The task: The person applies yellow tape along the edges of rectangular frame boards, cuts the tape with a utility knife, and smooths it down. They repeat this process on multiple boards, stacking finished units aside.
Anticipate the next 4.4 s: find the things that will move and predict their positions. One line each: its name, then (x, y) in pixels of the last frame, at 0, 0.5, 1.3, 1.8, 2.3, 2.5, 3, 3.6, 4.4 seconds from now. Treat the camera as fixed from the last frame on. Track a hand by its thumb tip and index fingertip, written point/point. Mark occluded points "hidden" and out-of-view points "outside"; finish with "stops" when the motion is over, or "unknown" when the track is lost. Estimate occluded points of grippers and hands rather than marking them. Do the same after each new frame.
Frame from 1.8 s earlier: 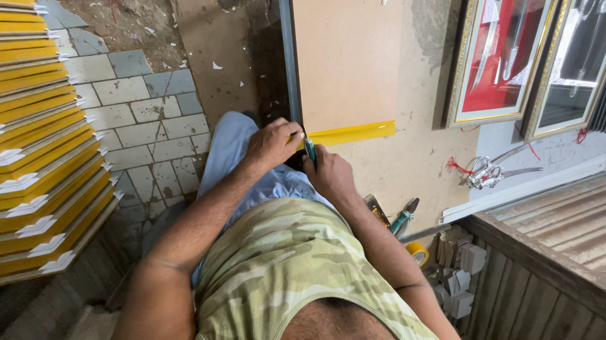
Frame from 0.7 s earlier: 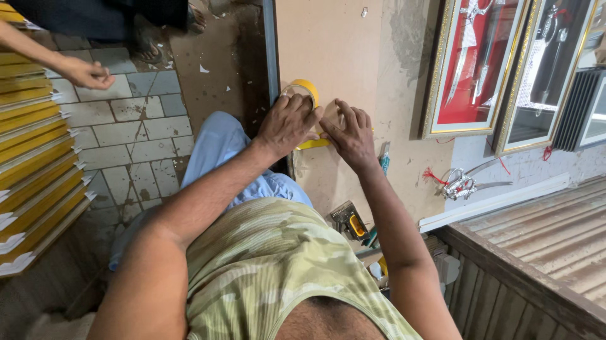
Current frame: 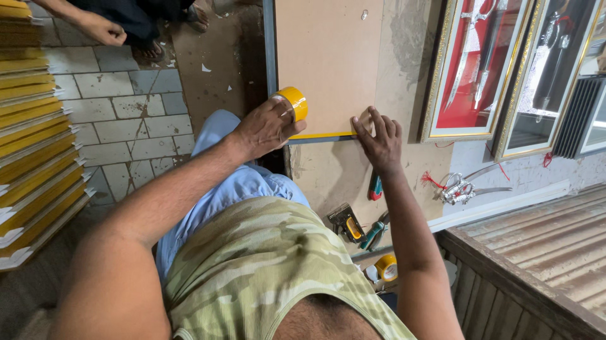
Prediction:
rectangular frame with brown backing board: (327, 55) (327, 55) (327, 55) (327, 55) (327, 55) (327, 55) (327, 55) (318, 25) (317, 47)
yellow tape roll: (291, 104) (291, 103) (296, 103) (308, 109) (321, 104) (335, 112) (348, 96) outside outside
left hand: (290, 127)/(301, 121) (290, 132)/(303, 119) (288, 134)/(305, 124) (297, 133)/(312, 130) (317, 126)/(335, 124) (324, 140)/(353, 130) (346, 119)/(359, 100) outside outside
right hand: (355, 134)/(355, 117) (318, 138)/(319, 120) (318, 157)/(340, 134) (269, 170)/(286, 144) (365, 164)/(379, 157) (367, 175)/(381, 172) (358, 172)/(385, 179) (304, 148)/(308, 151) outside

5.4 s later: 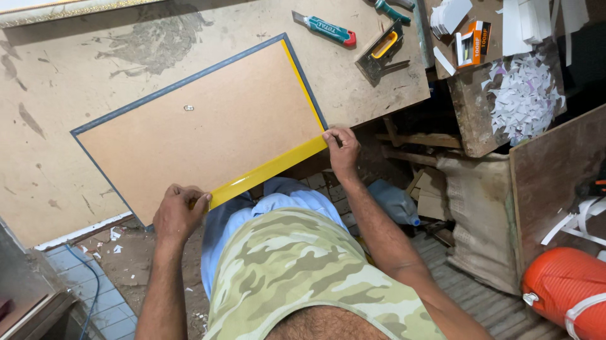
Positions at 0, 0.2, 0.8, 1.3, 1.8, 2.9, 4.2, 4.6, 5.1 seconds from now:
yellow tape roll: (192, 200) (195, 203) (195, 202) (198, 202) (198, 200) (143, 233) (143, 226) (147, 235) (137, 240)
teal and red utility knife: (325, 29) (325, 29) (325, 29) (325, 29) (325, 29) (325, 29) (325, 29) (325, 29) (326, 46)
left hand: (208, 198)/(202, 199) (209, 198)/(203, 198) (208, 198)/(201, 199) (211, 197)/(203, 201) (210, 194)/(202, 196) (153, 229)/(154, 224) (154, 215)/(152, 212) (155, 219)/(151, 219) (145, 218)/(142, 214)
right hand: (326, 134)/(328, 133) (326, 133)/(328, 133) (323, 133)/(326, 134) (282, 175)/(265, 161) (313, 164)/(308, 138) (316, 169)/(308, 143) (295, 143)/(320, 103) (339, 44)/(343, 16) (332, 54)/(328, 59)

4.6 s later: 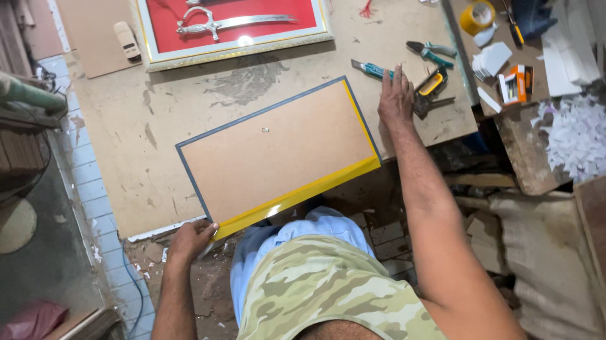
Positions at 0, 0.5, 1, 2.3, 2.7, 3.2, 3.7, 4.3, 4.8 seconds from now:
rectangular frame with brown backing board: (278, 153) (278, 153) (278, 153) (278, 153) (278, 153) (278, 153) (278, 153) (292, 134) (293, 137)
yellow tape roll: (205, 240) (198, 241) (207, 228) (182, 208) (201, 192) (201, 196) (203, 196) (211, 194) (219, 202)
teal and red utility knife: (373, 70) (376, 87) (197, 242) (239, 136) stops
left hand: (215, 225)/(210, 226) (209, 220)/(205, 219) (215, 218)/(218, 212) (207, 218)/(188, 205) (238, 214)/(217, 195) (230, 218)/(216, 201) (229, 221)/(217, 198) (243, 213)/(219, 193) (247, 215)/(227, 198)
right hand: (383, 91)/(388, 70) (379, 95)/(375, 99) (221, 248)/(210, 221) (235, 207)/(220, 193) (260, 201)/(236, 200) (378, 147)/(361, 146) (325, 172)/(311, 164) (264, 191)/(255, 183) (437, 105)/(433, 94)

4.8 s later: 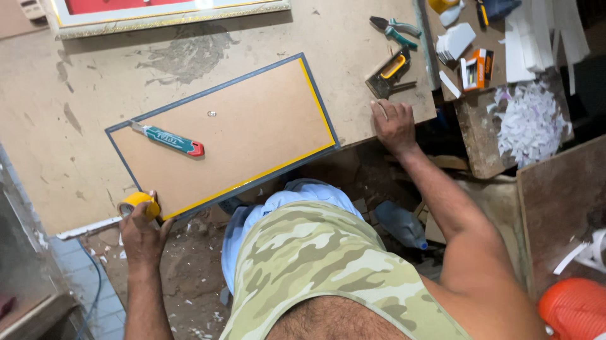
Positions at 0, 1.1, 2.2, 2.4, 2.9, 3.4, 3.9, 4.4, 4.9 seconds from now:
rectangular frame with brown backing board: (225, 137) (213, 186) stops
yellow tape roll: (139, 206) (178, 219) (210, 220) (209, 220) (212, 220) (207, 219) (196, 219) (187, 217) (194, 219)
teal and red utility knife: (169, 139) (169, 139) (169, 139) (169, 139) (169, 139) (169, 139) (169, 139) (204, 145) (205, 213)
left hand: (174, 217)/(147, 203) (181, 212)/(164, 208) (213, 211)/(212, 210) (212, 213)/(208, 210) (214, 211)/(210, 208) (209, 211)/(206, 210) (200, 208)/(205, 212) (189, 203)/(197, 207) (195, 210)/(201, 208)
right hand: (374, 115)/(370, 104) (184, 205)/(183, 198) (144, 133)/(155, 129) (148, 135)/(159, 131) (150, 135)/(159, 130) (224, 237)/(185, 209) (183, 146)/(163, 97) (208, 158)/(204, 139) (211, 218)/(205, 207)

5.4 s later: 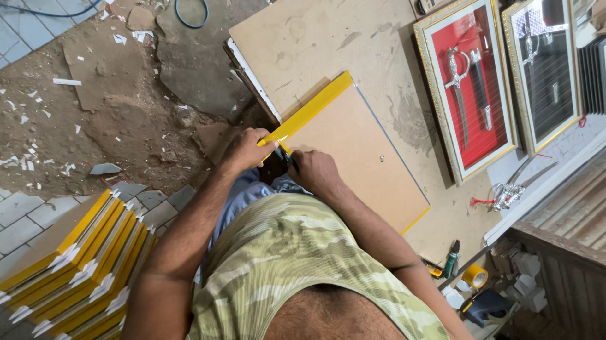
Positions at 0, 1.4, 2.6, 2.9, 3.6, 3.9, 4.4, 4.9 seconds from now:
yellow tape roll: (260, 144) (267, 147) (257, 120) (312, 115) (403, 182) (355, 126) (358, 115) (357, 116)
teal and red utility knife: (287, 158) (361, 178) (363, 148) (359, 171) (364, 185) stops
left hand: (276, 143)/(272, 143) (286, 151)/(270, 135) (275, 128)/(256, 110) (324, 123)/(317, 106) (406, 191)/(412, 170) (363, 142)/(352, 126) (363, 121)/(357, 113) (361, 121)/(355, 114)
right hand: (290, 168)/(297, 164) (327, 120)/(320, 115) (339, 152)/(360, 124) (361, 176)/(374, 158) (409, 188)/(410, 191) (415, 204)/(414, 206) (411, 193)/(410, 194) (412, 192)/(411, 194)

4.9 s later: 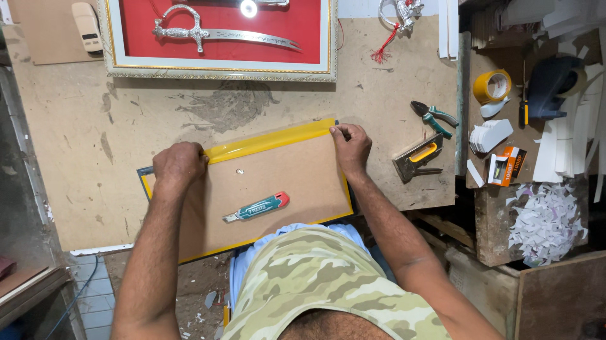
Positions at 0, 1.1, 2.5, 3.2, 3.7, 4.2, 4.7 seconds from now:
yellow tape roll: (199, 159) (200, 154) (138, 174) (141, 174) (137, 173) (137, 172) (92, 156)
teal and red utility knife: (258, 208) (258, 208) (258, 208) (258, 208) (177, 200) (154, 206) (183, 215)
left hand: (206, 159)/(199, 156) (204, 155)/(200, 155) (145, 183)/(149, 172) (146, 181)/(149, 175) (144, 180)/(147, 173) (144, 182)/(146, 168) (119, 162)/(120, 155)
right hand: (333, 129)/(337, 129) (290, 160)/(327, 127) (296, 153)/(329, 125) (182, 225)/(196, 175) (172, 214)/(186, 204) (150, 220)/(166, 212) (180, 229)/(198, 224)

